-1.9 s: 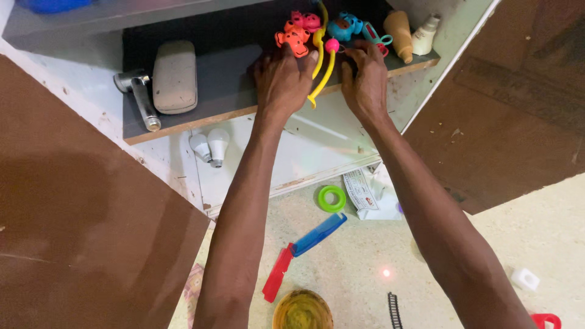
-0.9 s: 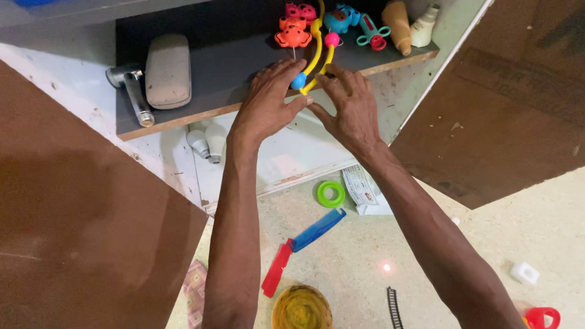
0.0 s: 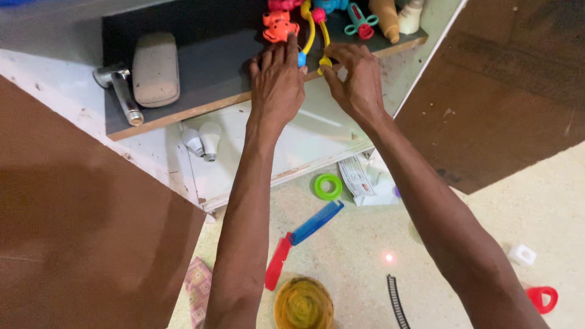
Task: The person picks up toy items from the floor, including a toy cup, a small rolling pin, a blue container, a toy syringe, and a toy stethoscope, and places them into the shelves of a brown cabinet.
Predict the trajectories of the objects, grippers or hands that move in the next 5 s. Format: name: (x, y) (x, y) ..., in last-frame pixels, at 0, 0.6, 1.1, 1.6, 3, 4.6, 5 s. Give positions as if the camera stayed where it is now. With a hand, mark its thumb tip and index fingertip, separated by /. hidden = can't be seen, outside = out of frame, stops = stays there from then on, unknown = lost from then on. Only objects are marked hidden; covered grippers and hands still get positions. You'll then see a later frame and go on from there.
yellow-armed toy with colorful animals and balls: (313, 24) hidden hidden (290, 52) stops
red and yellow toy with loop handle: (541, 299) (541, 299) (519, 282) (337, 174) (215, 68) hidden hidden
left hand: (305, 70)/(290, 32) (319, 250)/(324, 229) (339, 287)/(342, 269) (344, 266)/(344, 249) (328, 272)/(323, 256) (321, 262)/(320, 248) (309, 280)/(311, 263)
right hand: (324, 70)/(327, 47) (501, 260)/(511, 252) (508, 290)/(532, 277) (361, 204)/(362, 157) (256, 84)/(253, 54) outside (466, 193)/(466, 177)

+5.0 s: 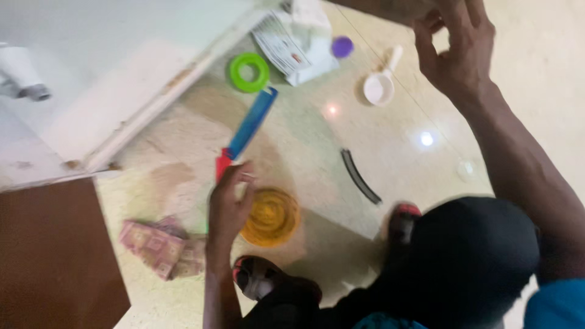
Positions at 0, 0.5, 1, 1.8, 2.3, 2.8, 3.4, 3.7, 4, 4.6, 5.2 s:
white plastic scoop: (379, 85) (379, 85) (368, 103) hidden hidden hidden hidden hidden outside stops
green plastic ring: (249, 72) (249, 72) (249, 72) (249, 72) (249, 72) (249, 72) (227, 57) (226, 62) outside outside hidden
left hand: (254, 183)/(249, 164) (267, 185)/(264, 168) (283, 171)/(278, 157) (273, 178)/(264, 165) (264, 175)/(255, 161) (239, 176)/(230, 160) (242, 172)/(235, 157) (242, 172)/(233, 158) (247, 172)/(237, 159) (243, 175)/(231, 163) (234, 180)/(226, 166)
right hand: (432, 19)/outside (394, 114)/(396, 90) (382, 101)/(380, 96) outside outside outside (245, 68)/(234, 60) (249, 81)/(233, 69) outside outside (295, 1)/(293, 1)

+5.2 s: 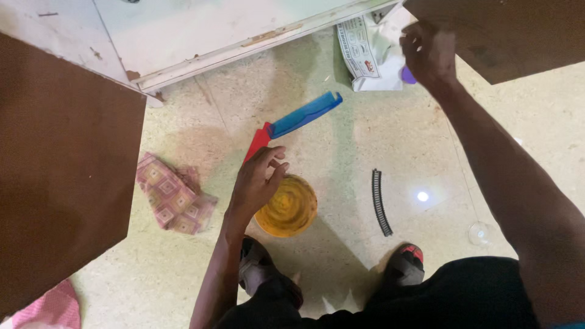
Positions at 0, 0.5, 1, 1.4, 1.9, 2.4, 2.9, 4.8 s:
blue comb: (305, 114) (305, 119) (320, 108) (302, 110) (264, 9) hidden hidden hidden
flat red plastic piece: (258, 143) (274, 136) (268, 148) (263, 143) (254, 149) (247, 150) (243, 145) (246, 150)
left hand: (286, 165)/(283, 148) (278, 140)/(273, 125) (258, 144)/(248, 135) (259, 159)/(251, 153) (245, 162)/(242, 158) (243, 161)/(243, 166) (242, 142)/(242, 150) (242, 143)/(246, 147)
right hand: (406, 32)/(403, 31) (336, 123)/(323, 105) (351, 125)/(347, 110) (331, 114)/(332, 111) (375, 43)/(351, 36) outside unknown

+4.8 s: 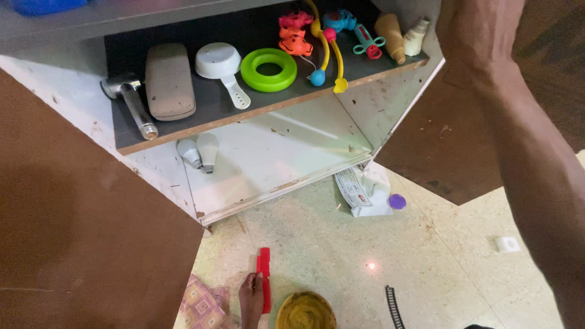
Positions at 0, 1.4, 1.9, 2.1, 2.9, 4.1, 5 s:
flat red plastic piece: (264, 280) (244, 280) stops
curved black toy train track: (394, 308) (363, 272) (305, 257) (313, 230) hidden (434, 74) hidden
left hand: (260, 273)/(264, 277) (340, 293)/(338, 274) (295, 252)/(295, 245) (295, 256)/(288, 238) (295, 264)/(293, 252) (296, 263)/(295, 252) (298, 266)/(296, 257)
right hand: (461, 4)/(454, 6) (370, 289)/(366, 291) (343, 285)/(341, 290) (357, 246)/(351, 249) (438, 58)/(436, 74) (446, 88)/(438, 96) (444, 59)/(439, 67)

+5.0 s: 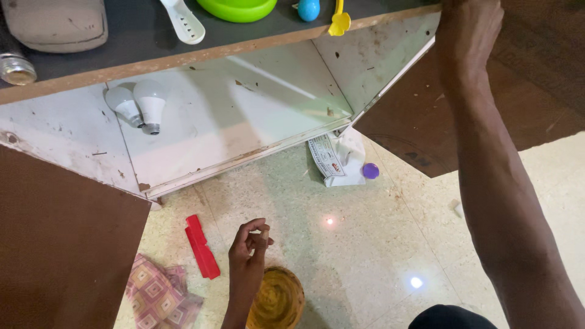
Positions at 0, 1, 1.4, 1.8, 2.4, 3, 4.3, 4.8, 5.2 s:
round purple lid: (370, 170) (370, 170) (376, 168) (368, 181) (378, 212) (466, 313) (313, 108) (241, 120) (180, 169)
clear round plastic lid: hidden (476, 307) (476, 307) (476, 307) (476, 307) (460, 312) (339, 91) (258, 104) hidden
left hand: (266, 234)/(264, 223) (262, 241)/(262, 231) (271, 249)/(269, 237) (276, 257)/(275, 246) (281, 261)/(279, 250) (288, 265)/(288, 254) (287, 257)/(285, 245) (261, 267)/(259, 256) (255, 299)/(246, 291)
right hand: outside/(455, 1) (395, 109)/(397, 112) (378, 187)/(378, 172) (369, 188)/(369, 178) (363, 219)/(362, 217) (466, 318)/(472, 320) (357, 96)/(359, 94) (265, 111)/(272, 104) unknown

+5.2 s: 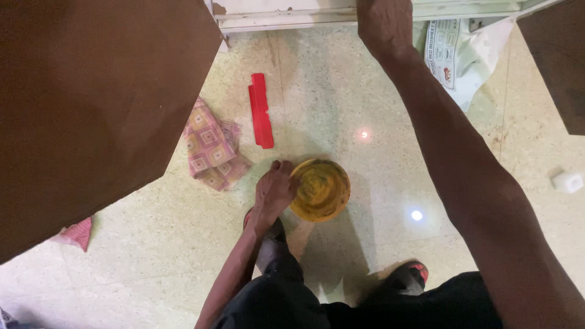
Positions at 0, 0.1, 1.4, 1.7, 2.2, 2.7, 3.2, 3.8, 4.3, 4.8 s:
flat red plastic piece: (261, 111) (261, 111) (253, 93) (256, 106) (280, 107) (265, 12) outside stops
yellow plastic bowl: (319, 189) (317, 188) outside outside stops
small white plastic cube: (568, 182) (568, 182) (568, 182) (568, 182) (568, 182) (568, 182) (568, 182) (568, 182) (527, 150) outside
left hand: (298, 179)/(290, 168) (296, 174)/(291, 164) (262, 123)/(245, 100) (257, 120)/(249, 99) (273, 126)/(258, 102) (250, 137)/(234, 121) (229, 148)/(208, 130) (311, 151)/(305, 132) (314, 152)/(309, 130) (305, 146)/(298, 124)

